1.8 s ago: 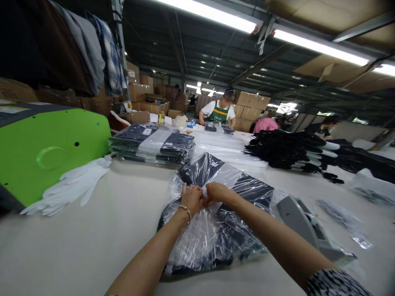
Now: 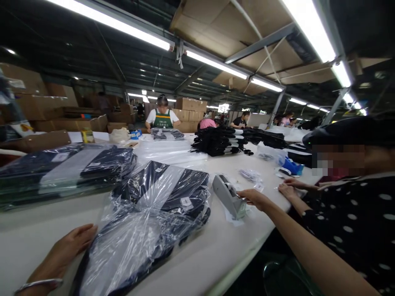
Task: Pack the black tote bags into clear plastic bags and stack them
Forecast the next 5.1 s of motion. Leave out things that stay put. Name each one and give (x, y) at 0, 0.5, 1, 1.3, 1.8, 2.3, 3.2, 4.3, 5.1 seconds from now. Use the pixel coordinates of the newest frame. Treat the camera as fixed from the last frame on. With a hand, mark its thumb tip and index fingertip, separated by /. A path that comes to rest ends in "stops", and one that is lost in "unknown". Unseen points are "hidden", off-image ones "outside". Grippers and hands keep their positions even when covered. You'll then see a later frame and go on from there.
black tote bags in clear plastic bag: (151, 218) (150, 218) (159, 213) (158, 216) (158, 216) (155, 212) (163, 214) (165, 219) (167, 220)
left hand: (94, 225)/(92, 227) (102, 227)/(99, 228) (100, 226)/(100, 229) (98, 228)/(100, 229) (94, 229)/(97, 227) (112, 219)/(117, 215) (133, 213)/(130, 218) (141, 211)/(138, 205) (145, 212)/(141, 215)
right hand: (236, 194)/(238, 197) (248, 206)/(251, 210) (207, 213)/(213, 218) (136, 222)/(142, 222) (143, 212)/(145, 210) (119, 226)/(116, 208) (158, 206)/(139, 202) (165, 196)/(146, 198) (165, 198)/(148, 202)

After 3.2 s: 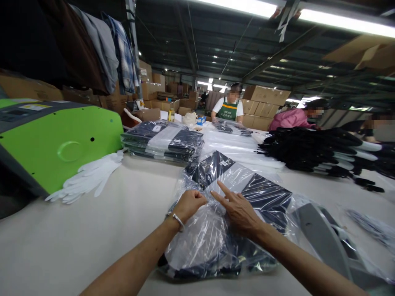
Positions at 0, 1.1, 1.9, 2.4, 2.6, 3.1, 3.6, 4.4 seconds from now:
black tote bags in clear plastic bag: (227, 215) (226, 220) (227, 221) (228, 219) (232, 219) (238, 216) (233, 216) (233, 208)
left hand: (207, 202)/(203, 205) (211, 202)/(208, 195) (211, 203)/(209, 206) (212, 205)/(210, 210) (215, 204)/(212, 211) (218, 204)/(216, 211) (218, 203)/(216, 212) unknown
right hand: (229, 207)/(211, 193) (233, 197)/(215, 191) (231, 198)/(216, 195) (235, 194)/(221, 196) (237, 192)/(224, 196) (250, 173)/(235, 174) (216, 197)/(222, 176) (215, 204)/(219, 179)

